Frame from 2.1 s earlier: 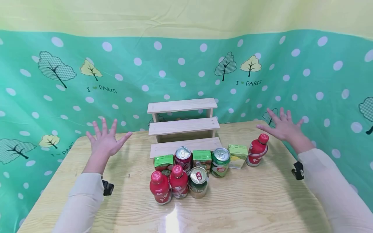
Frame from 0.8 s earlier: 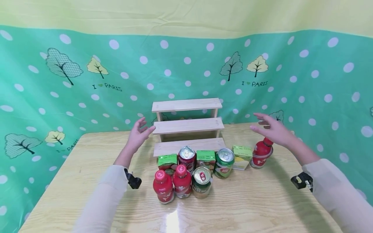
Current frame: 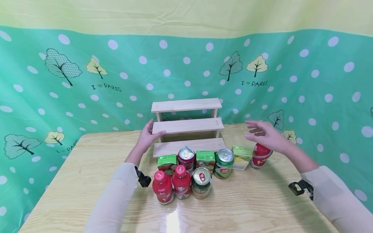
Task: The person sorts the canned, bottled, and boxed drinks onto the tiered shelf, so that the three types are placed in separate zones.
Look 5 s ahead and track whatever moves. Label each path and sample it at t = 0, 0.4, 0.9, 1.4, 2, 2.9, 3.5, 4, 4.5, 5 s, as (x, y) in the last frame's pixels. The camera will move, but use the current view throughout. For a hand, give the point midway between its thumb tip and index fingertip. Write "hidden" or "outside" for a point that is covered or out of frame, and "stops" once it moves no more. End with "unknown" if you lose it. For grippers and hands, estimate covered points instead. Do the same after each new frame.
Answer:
yellow-green pear juice box: (241, 158) (241, 158) (241, 158) (240, 157) (239, 157) (241, 145) (233, 130) (220, 117) (205, 106) (190, 98)
right hand: (245, 129) (241, 135) (236, 146) (234, 152) (234, 153) (237, 138) (229, 121) (215, 108) (197, 99) (182, 90)

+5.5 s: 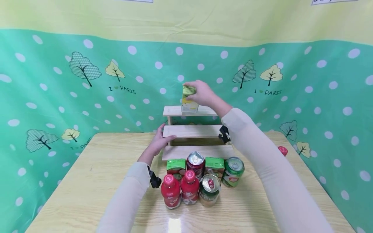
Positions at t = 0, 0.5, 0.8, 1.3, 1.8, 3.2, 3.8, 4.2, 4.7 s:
yellow-green pear juice box: (189, 99) (184, 99) stops
right hand: (182, 91) (175, 92) (172, 93) (174, 91) (176, 89) (192, 116) (201, 141) (209, 152) (212, 161)

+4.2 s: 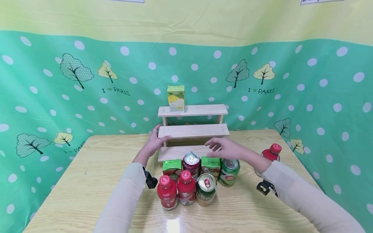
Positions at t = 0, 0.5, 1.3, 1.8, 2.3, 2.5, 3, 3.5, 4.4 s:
green mixed-fruit juice box: (210, 166) (210, 166) (211, 166) (211, 163) (212, 153) (213, 150) (215, 134) (216, 121) (210, 105)
right hand: (204, 151) (208, 161) (209, 167) (209, 160) (212, 148) (213, 144) (216, 128) (217, 113) (210, 96)

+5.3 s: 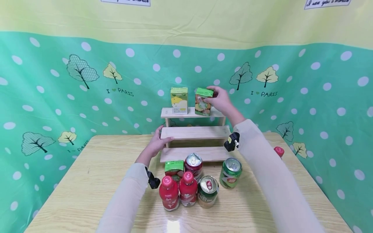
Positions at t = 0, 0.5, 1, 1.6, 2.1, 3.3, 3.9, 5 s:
right hand: (204, 92) (202, 91) (199, 89) (199, 90) (203, 95) (190, 132) (177, 156) (169, 169)

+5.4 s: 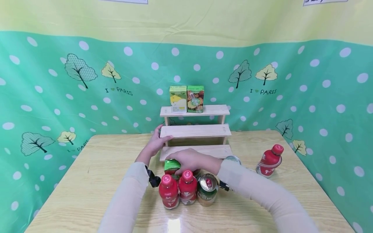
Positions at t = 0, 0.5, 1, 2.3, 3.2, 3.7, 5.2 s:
green and red apple juice box: (173, 168) (172, 168) (172, 166) (177, 147) (193, 132) (207, 122) (218, 102)
right hand: (167, 169) (167, 169) (164, 165) (169, 143) (187, 125) (202, 115) (216, 92)

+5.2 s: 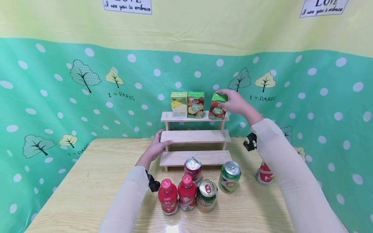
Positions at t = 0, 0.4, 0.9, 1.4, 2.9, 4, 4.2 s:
right hand: (216, 98) (211, 98) (209, 96) (211, 94) (216, 95) (225, 128) (225, 137)

